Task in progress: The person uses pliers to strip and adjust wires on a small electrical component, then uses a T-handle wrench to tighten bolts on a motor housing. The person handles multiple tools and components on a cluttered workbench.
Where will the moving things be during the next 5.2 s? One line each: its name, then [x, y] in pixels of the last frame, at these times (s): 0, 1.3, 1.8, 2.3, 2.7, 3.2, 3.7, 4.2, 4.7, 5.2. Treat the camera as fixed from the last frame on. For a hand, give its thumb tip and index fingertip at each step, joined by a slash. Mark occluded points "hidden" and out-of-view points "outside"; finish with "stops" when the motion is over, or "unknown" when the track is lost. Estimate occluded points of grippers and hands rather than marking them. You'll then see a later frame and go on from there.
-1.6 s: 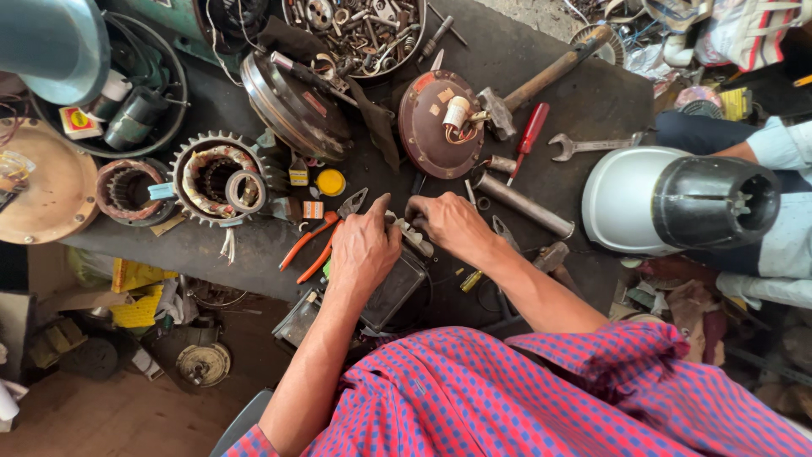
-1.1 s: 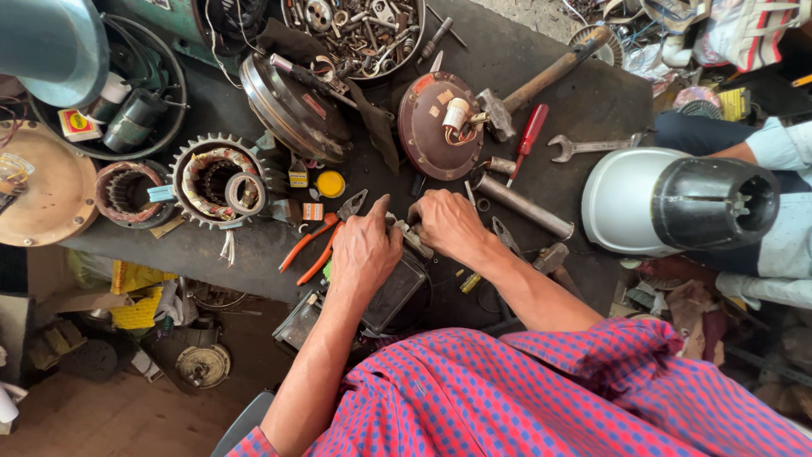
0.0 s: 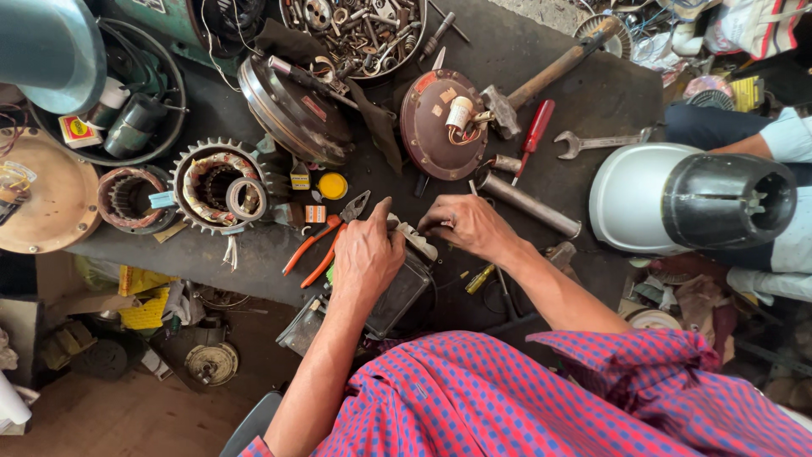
red-handled pliers: [512, 237] [512, 237] [512, 237] [513, 252] [515, 239] [460, 216] [465, 201] [460, 203] [454, 198] [456, 190]
left hand: [396, 230]/[386, 199] [393, 233]/[383, 204] [397, 227]/[386, 195] [386, 218]/[379, 190] stops
right hand: [431, 236]/[424, 226] [420, 233]/[414, 221] [484, 223]/[484, 209] [504, 289]/[521, 241] [524, 264]/[521, 228] [483, 215]/[455, 194] [470, 202]/[456, 179] [475, 196]/[450, 183] [472, 184]/[441, 179] [465, 185]/[449, 172]

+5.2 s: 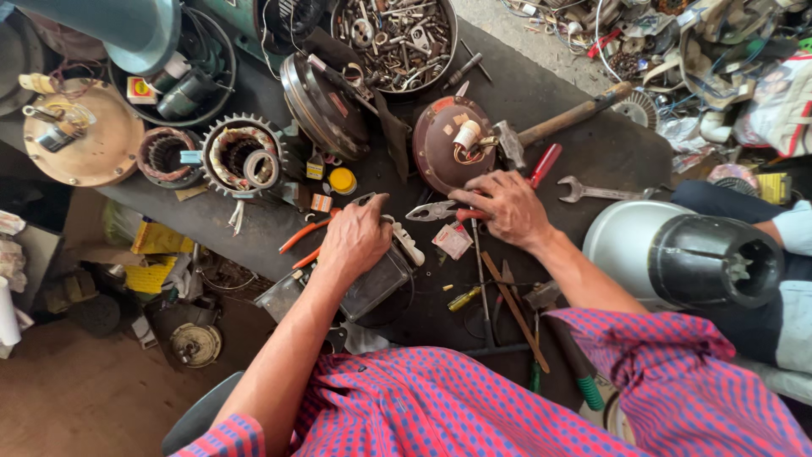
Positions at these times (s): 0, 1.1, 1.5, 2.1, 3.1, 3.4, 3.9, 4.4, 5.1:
red-handled pliers: [457, 211] [472, 243] [472, 243] [472, 243] [466, 241] [456, 244] [452, 235] stops
left hand: [383, 221]/[383, 195] [414, 244]/[391, 195] [391, 221]/[407, 193] [396, 225]/[408, 197] [391, 224]/[414, 212] [390, 225]/[414, 212] [396, 229]/[414, 212] [398, 229]/[415, 209] [398, 229]/[410, 193]
right hand: [468, 210]/[454, 194] [409, 241]/[405, 235] [413, 247]/[404, 241] [413, 249]/[403, 243] [490, 262]/[485, 235] [496, 260]/[477, 245] [486, 239]/[470, 227] [487, 229]/[469, 220] [490, 231]/[479, 227]

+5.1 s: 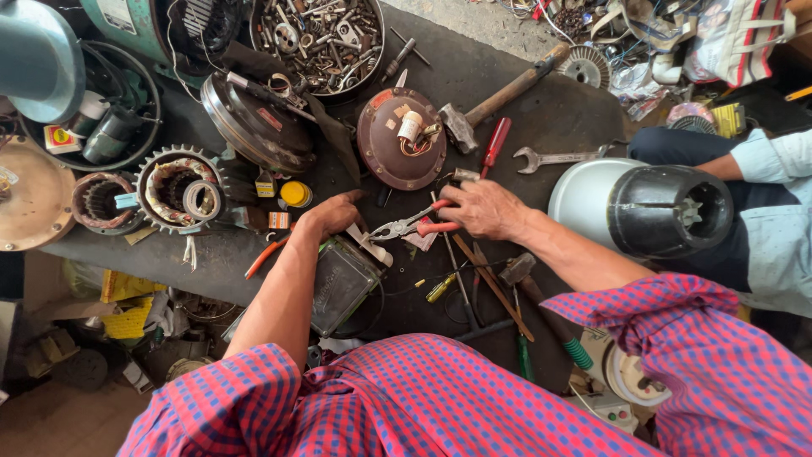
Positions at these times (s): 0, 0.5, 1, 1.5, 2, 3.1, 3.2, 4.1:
left hand: [366, 229]/[374, 191] [365, 223]/[369, 187] [361, 221]/[368, 191] [363, 212]/[371, 188] [363, 208]/[379, 192] [372, 197]/[382, 176] [368, 201]/[375, 175] [366, 211]/[369, 181]
right hand: [459, 215]/[447, 212] [465, 205]/[452, 205] [481, 231]/[462, 226] [467, 222]/[459, 217] [467, 226]/[464, 233] [464, 225]/[464, 233] [463, 218]/[461, 227] [455, 219]/[437, 213]

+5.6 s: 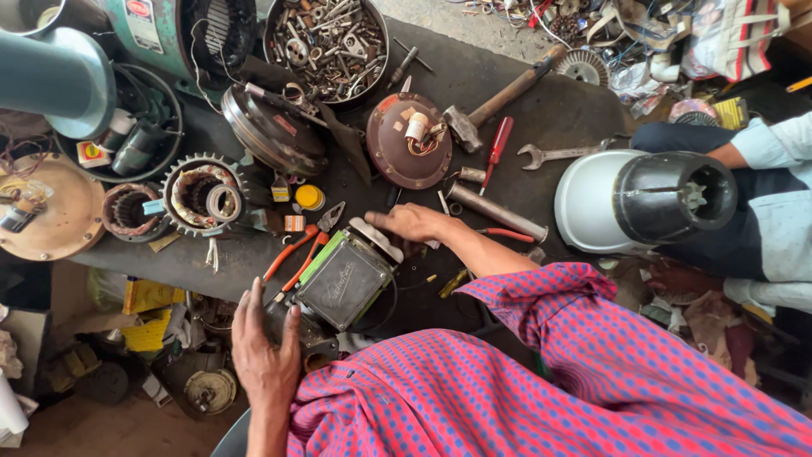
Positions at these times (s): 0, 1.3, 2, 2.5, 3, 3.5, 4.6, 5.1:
round brown fan motor: [409, 140] [409, 140] [409, 140] [409, 140] [409, 140] [409, 140] [413, 148] [504, 158]
left hand: [295, 307]/[255, 278] [299, 303]/[262, 273] [285, 301]/[264, 271] [290, 305]/[261, 277] [289, 297]/[263, 270] [295, 315]/[267, 285] [386, 207]/[382, 181] [423, 212]/[423, 165]
right hand: [366, 219]/[388, 242] [371, 222]/[374, 211] [376, 224]/[370, 218] [372, 230]/[369, 231] [378, 232]/[369, 222] [376, 223]/[391, 225] [428, 139]/[434, 128] [524, 146]/[532, 140]

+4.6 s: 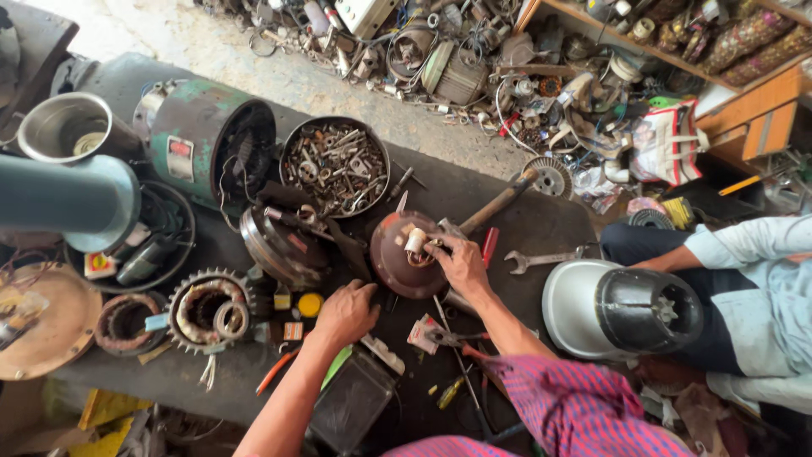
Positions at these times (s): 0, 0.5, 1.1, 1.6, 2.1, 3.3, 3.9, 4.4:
green and grey pump motor: [345, 400] [353, 395] [353, 395] [353, 395] [332, 388] [332, 400] [346, 370] [363, 371]
round brown fan motor: [410, 254] [492, 262] [511, 267] stops
long T-handle socket wrench with blue grip: [325, 235] [325, 235] [395, 251] [454, 284] [552, 373] outside outside outside
left hand: [381, 305]/[377, 279] [417, 309]/[415, 264] [473, 268]/[464, 261] [357, 408]/[364, 323] outside/[338, 424] outside/[351, 435] [324, 453]/[357, 370] [343, 433]/[338, 425]
right hand: [422, 243]/[427, 233] [509, 250]/[515, 243] [475, 265]/[485, 242] [511, 293]/[505, 290] [599, 373]/[590, 369] outside outside outside

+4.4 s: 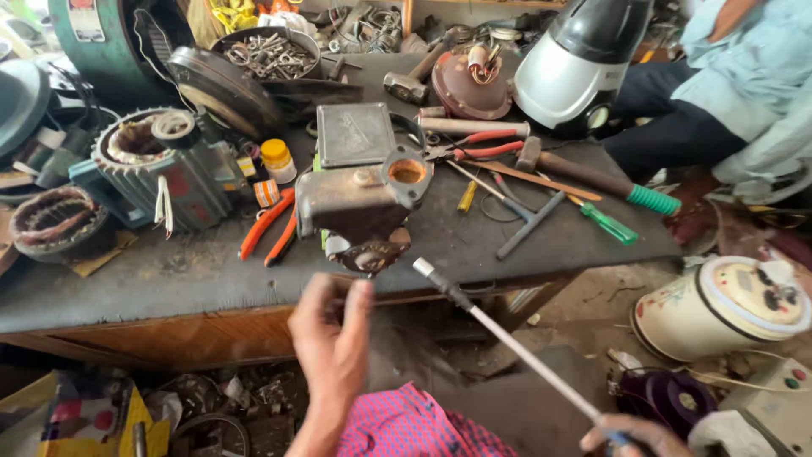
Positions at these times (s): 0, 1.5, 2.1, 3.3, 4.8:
green and grey pump motor: [358, 184] [374, 182] stops
long T-handle socket wrench with blue grip: [527, 355] [508, 401] [530, 396] [514, 386] [532, 387]
left hand: [366, 277]/[359, 280] [361, 201]/[353, 146] [375, 187]/[380, 149] [448, 270]/[470, 243] [381, 282]/[383, 243]
right hand: [597, 417]/[581, 392] outside outside outside outside

